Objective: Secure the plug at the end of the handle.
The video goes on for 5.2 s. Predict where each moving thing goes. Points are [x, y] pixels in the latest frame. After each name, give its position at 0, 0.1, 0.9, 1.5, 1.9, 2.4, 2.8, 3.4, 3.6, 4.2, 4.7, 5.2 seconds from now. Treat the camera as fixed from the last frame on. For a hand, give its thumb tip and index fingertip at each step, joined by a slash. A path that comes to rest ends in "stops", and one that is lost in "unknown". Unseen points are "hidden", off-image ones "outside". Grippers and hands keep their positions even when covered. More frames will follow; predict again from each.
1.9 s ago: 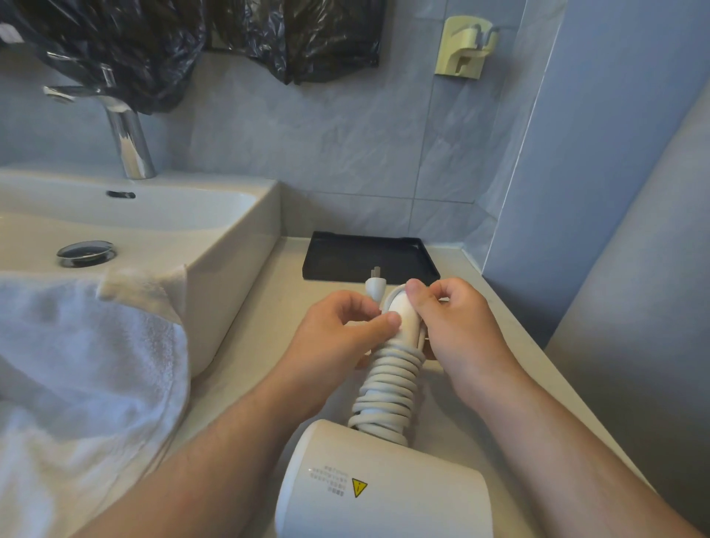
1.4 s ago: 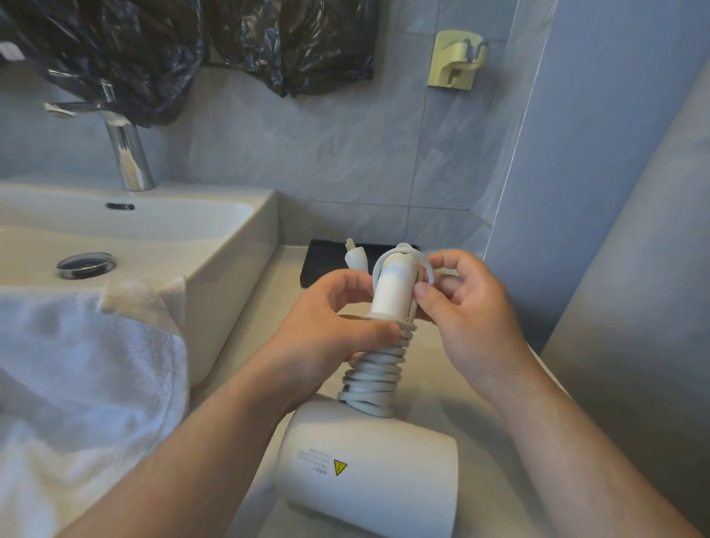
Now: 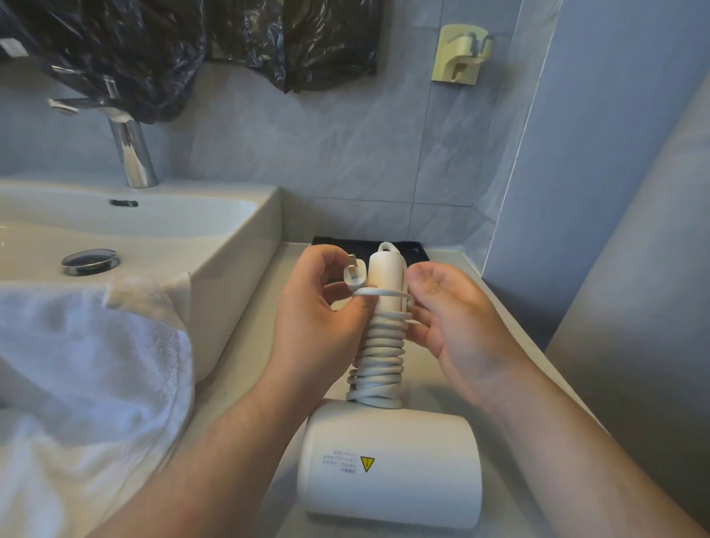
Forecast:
white hair dryer with wrapped cord: [383, 413] [391, 418] [428, 372] [431, 381] [425, 377] [417, 383] [419, 391] [425, 388] [425, 388] [426, 393] [421, 394] [416, 358]
left hand: [372, 292]/[359, 265] [376, 295]/[371, 262] [385, 298]/[395, 289] [437, 322]/[447, 331] [401, 339]/[422, 326] [394, 296]/[399, 315] [375, 274]/[379, 288] [444, 320]/[437, 321] [446, 323]/[427, 323] [466, 338]/[388, 322] [435, 381]/[398, 388] [375, 327]/[386, 336]
right hand: [403, 265]/[395, 272] [411, 262]/[388, 279] [472, 256]/[457, 259] [471, 254]/[461, 262] [418, 282]/[434, 252] [415, 286]/[417, 273] [425, 286]/[420, 278] [430, 259]/[437, 255] [432, 250]/[429, 247] [413, 299]/[403, 275] [413, 311]/[405, 285] [428, 305]/[425, 300]

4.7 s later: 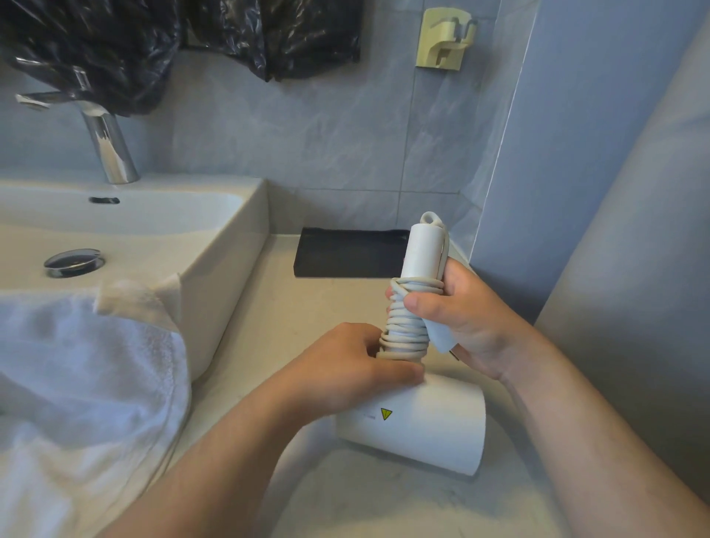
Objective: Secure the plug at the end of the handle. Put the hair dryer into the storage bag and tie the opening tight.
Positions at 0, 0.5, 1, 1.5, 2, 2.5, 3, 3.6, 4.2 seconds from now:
white hair dryer with wrapped cord: [413, 383] [407, 348] [365, 228] outside hidden hidden outside outside outside
left hand: [426, 370]/[391, 377] [367, 320]/[377, 327] [301, 200]/[313, 257] unknown
right hand: [402, 304]/[395, 278] [417, 296]/[415, 291] [401, 168]/[395, 179] outside outside outside outside outside outside

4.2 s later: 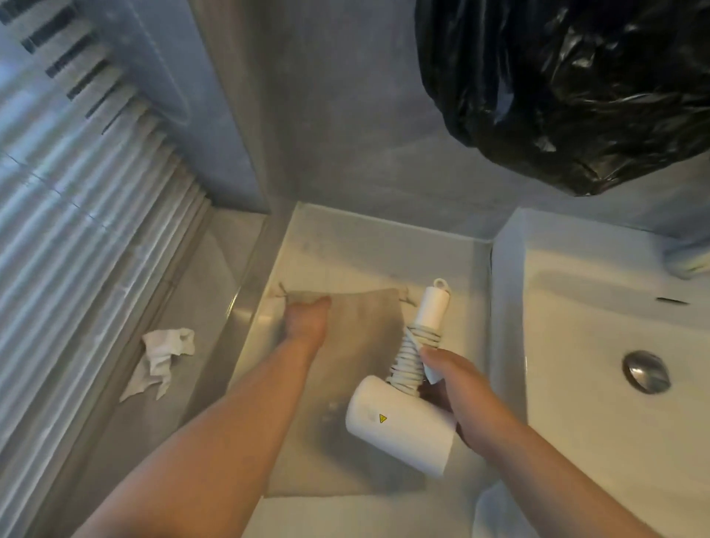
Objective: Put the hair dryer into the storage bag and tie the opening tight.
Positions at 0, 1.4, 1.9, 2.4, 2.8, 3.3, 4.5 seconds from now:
white hair dryer with wrapped cord: [407, 399] [494, 520] outside [368, 489] [365, 467] [362, 453] [352, 410]
beige drawstring storage bag: [338, 383] [359, 308] [359, 299] [356, 336] [350, 337] [350, 337] [346, 312]
left hand: [329, 297]/[325, 315] [406, 227]/[423, 226] [388, 343]/[397, 336] [361, 399]/[367, 377] [329, 454]/[297, 419] [348, 477]/[336, 446] [349, 436]/[325, 397]
right hand: [418, 350]/[404, 360] [498, 451]/[477, 442] [395, 502]/[386, 501] [373, 429]/[366, 437] [372, 410]/[366, 419] [380, 393]/[369, 411] [378, 365]/[413, 365]

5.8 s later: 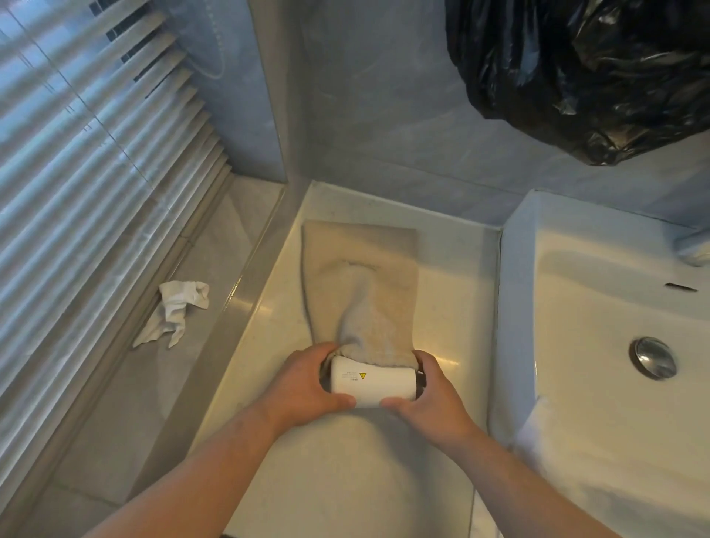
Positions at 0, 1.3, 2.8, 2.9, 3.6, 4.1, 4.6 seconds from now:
beige drawstring storage bag: [361, 291] [366, 304] [366, 315] [370, 314] [372, 319] [375, 328] [373, 335]
left hand: [355, 404]/[346, 351] [339, 363]/[318, 366] [346, 349]/[344, 348] [344, 345]/[339, 339] [339, 336]/[337, 345] [321, 370]/[320, 381] [300, 386]/[302, 404]
right hand: [381, 405]/[401, 353] [401, 365]/[412, 370] [384, 332]/[392, 338] [393, 330]/[397, 340] [394, 353]/[394, 357] [411, 383]/[410, 395] [439, 415]/[422, 411]

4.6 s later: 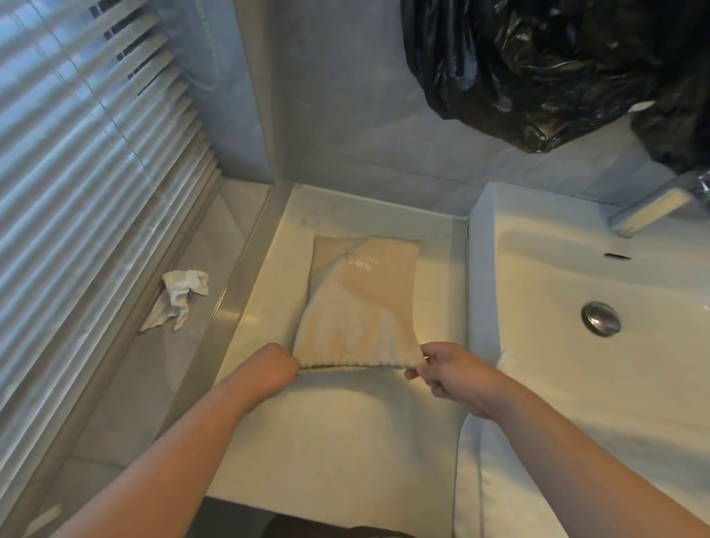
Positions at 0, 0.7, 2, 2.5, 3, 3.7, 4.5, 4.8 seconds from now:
beige drawstring storage bag: [359, 305] [356, 298] [358, 290] [364, 296] [377, 295] [374, 300] [445, 326] [560, 431]
left hand: [296, 361]/[298, 378] [266, 349]/[251, 350] [284, 327]/[275, 344] [338, 316]/[325, 310] [331, 275]/[319, 267] [345, 264]/[336, 266] [368, 268]/[376, 277] [468, 353]/[471, 356]
right hand: [421, 374]/[406, 372] [453, 342]/[454, 345] [415, 337]/[427, 348] [389, 350]/[394, 365] [427, 302]/[429, 309] [429, 296]/[420, 303] [544, 321]/[513, 315] outside/[664, 425]

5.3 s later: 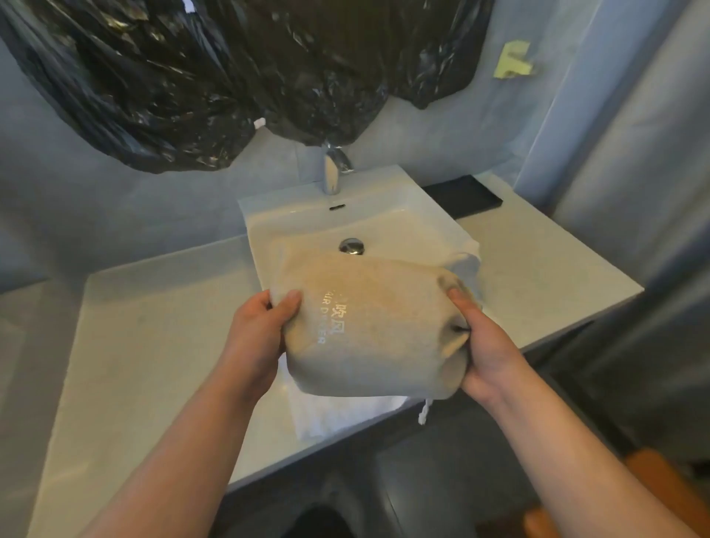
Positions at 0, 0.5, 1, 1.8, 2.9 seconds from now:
beige drawstring storage bag: [372, 325] [405, 266] [461, 227] [574, 194] [484, 182]
left hand: [296, 294]/[306, 298] [345, 240]/[351, 242] [411, 199]/[416, 205] [527, 176]/[526, 183] [454, 178]/[452, 184]
right hand: [446, 289]/[425, 289] [464, 237]/[451, 243] [521, 205]/[506, 214] [623, 173]/[606, 180] [504, 158]/[500, 166]

